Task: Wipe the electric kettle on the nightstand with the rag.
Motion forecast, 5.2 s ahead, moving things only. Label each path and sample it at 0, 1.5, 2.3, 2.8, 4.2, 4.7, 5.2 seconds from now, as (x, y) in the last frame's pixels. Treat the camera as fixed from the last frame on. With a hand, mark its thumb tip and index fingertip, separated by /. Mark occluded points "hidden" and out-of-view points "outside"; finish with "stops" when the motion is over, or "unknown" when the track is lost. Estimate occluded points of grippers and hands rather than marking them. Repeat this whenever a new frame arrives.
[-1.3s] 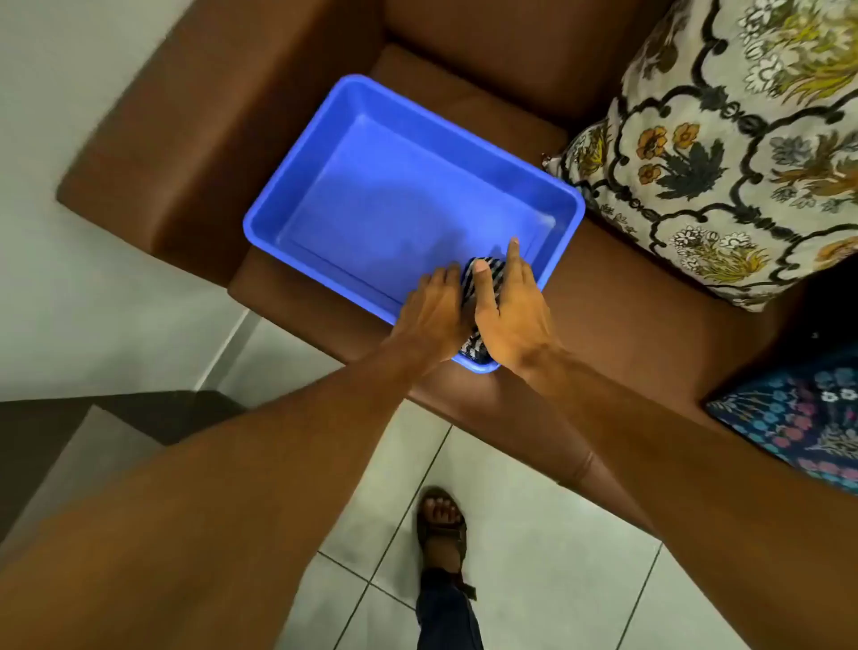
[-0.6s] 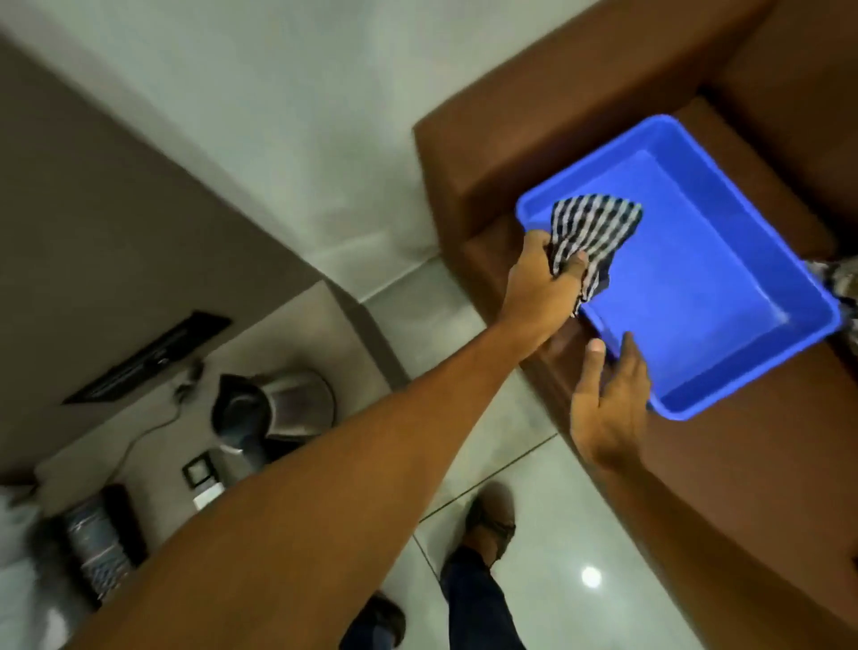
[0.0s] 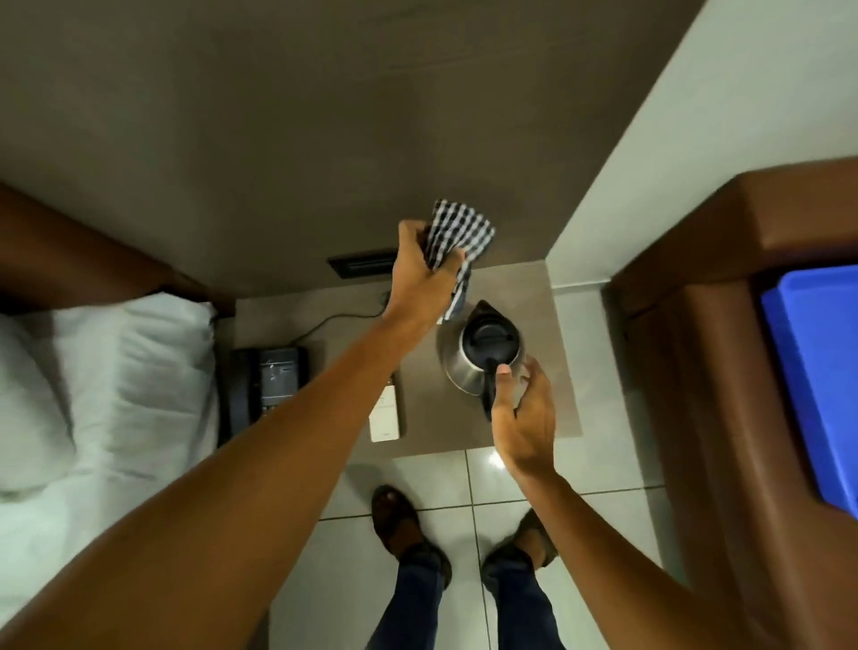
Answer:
black and white checkered rag: (457, 241) (413, 307) (467, 289) (430, 237) (427, 249) (397, 326) (362, 373)
steel electric kettle with black handle: (483, 351) (500, 346) (518, 258) (538, 262) (513, 306) (510, 312) (488, 358)
left hand: (455, 253)/(435, 236) (435, 326)/(445, 300) (467, 352)/(506, 332) (439, 311)/(463, 254) (427, 302)/(456, 265) (388, 363)/(396, 325) (354, 391)/(345, 367)
right hand: (504, 371)/(518, 357) (557, 359)/(531, 381) (596, 281)/(562, 311) (609, 283)/(575, 323) (575, 329)/(547, 352) (582, 327)/(556, 334) (526, 378)/(500, 390)

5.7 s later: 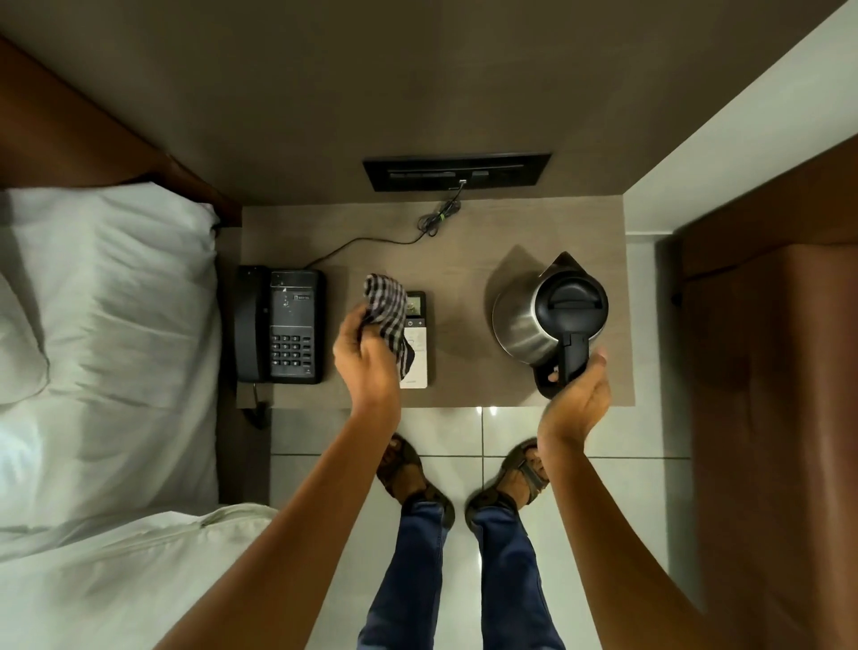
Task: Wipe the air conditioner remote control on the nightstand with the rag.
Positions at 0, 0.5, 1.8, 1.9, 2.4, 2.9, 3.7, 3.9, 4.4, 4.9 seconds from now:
black and white checkered rag: (386, 315) (348, 327) (393, 256) (386, 293) (399, 302) (401, 277) (394, 358) (406, 389) (389, 382) (384, 325)
white and black remote control: (417, 340) (417, 340) (419, 297) (423, 282) (429, 272) (426, 279) (421, 303) (424, 328) (421, 325) (412, 323)
left hand: (375, 338)/(376, 305) (331, 347)/(332, 311) (389, 302)/(415, 280) (389, 328)/(410, 319) (406, 345)/(426, 328) (423, 318)/(438, 293) (416, 386)/(427, 383) (388, 372)/(389, 385) (371, 369)/(376, 383) (366, 326)/(373, 338)
right hand: (599, 361)/(567, 359) (403, 365)/(427, 352) (441, 272)/(396, 268) (447, 269)/(397, 272) (451, 266)/(397, 279) (445, 268)/(397, 277) (446, 285)/(393, 299) (446, 312)/(416, 318) (419, 322)/(416, 324) (408, 336)/(417, 327)

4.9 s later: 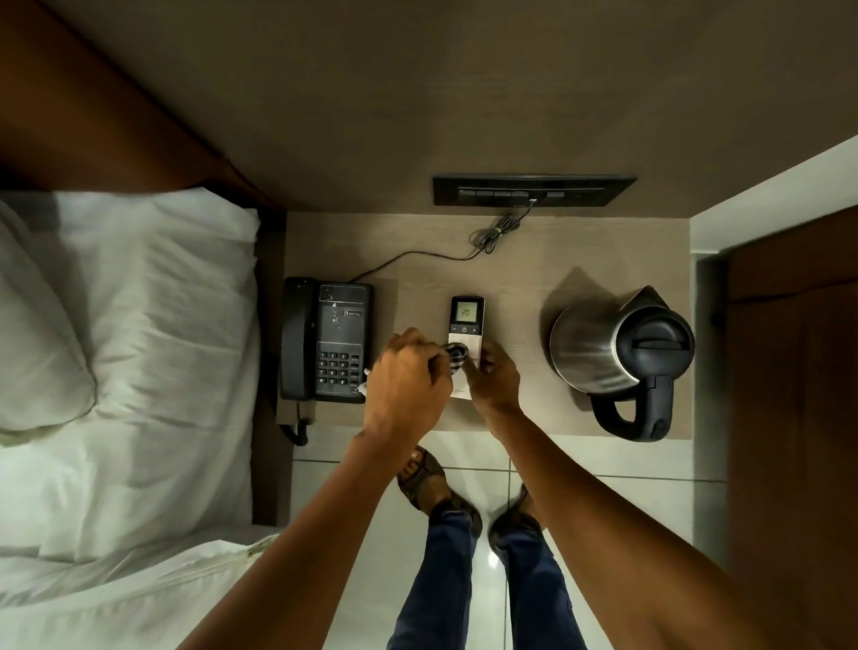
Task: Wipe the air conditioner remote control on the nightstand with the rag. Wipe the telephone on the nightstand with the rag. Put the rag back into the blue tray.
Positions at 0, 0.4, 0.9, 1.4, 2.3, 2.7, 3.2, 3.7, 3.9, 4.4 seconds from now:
black and white checkered rag: (453, 355) (390, 323) (324, 307) (329, 307) (300, 331) (299, 358) (333, 348) (383, 377) (424, 325) (740, 282)
left hand: (434, 356)/(439, 368) (388, 341)/(391, 327) (332, 342)/(343, 305) (339, 349)/(354, 309) (304, 382)/(315, 340) (310, 407)/(328, 365) (350, 389)/(359, 354) (361, 371)/(362, 348) (413, 321)/(409, 293) (738, 217)/(706, 234)
right hand: (462, 359)/(469, 349) (444, 360)/(454, 329) (358, 330)/(372, 299) (362, 332)/(368, 301) (361, 325)/(376, 297) (361, 323)/(375, 293) (368, 332)/(377, 309) (399, 334)/(386, 342) (443, 306)/(426, 315) (774, 272)/(759, 255)

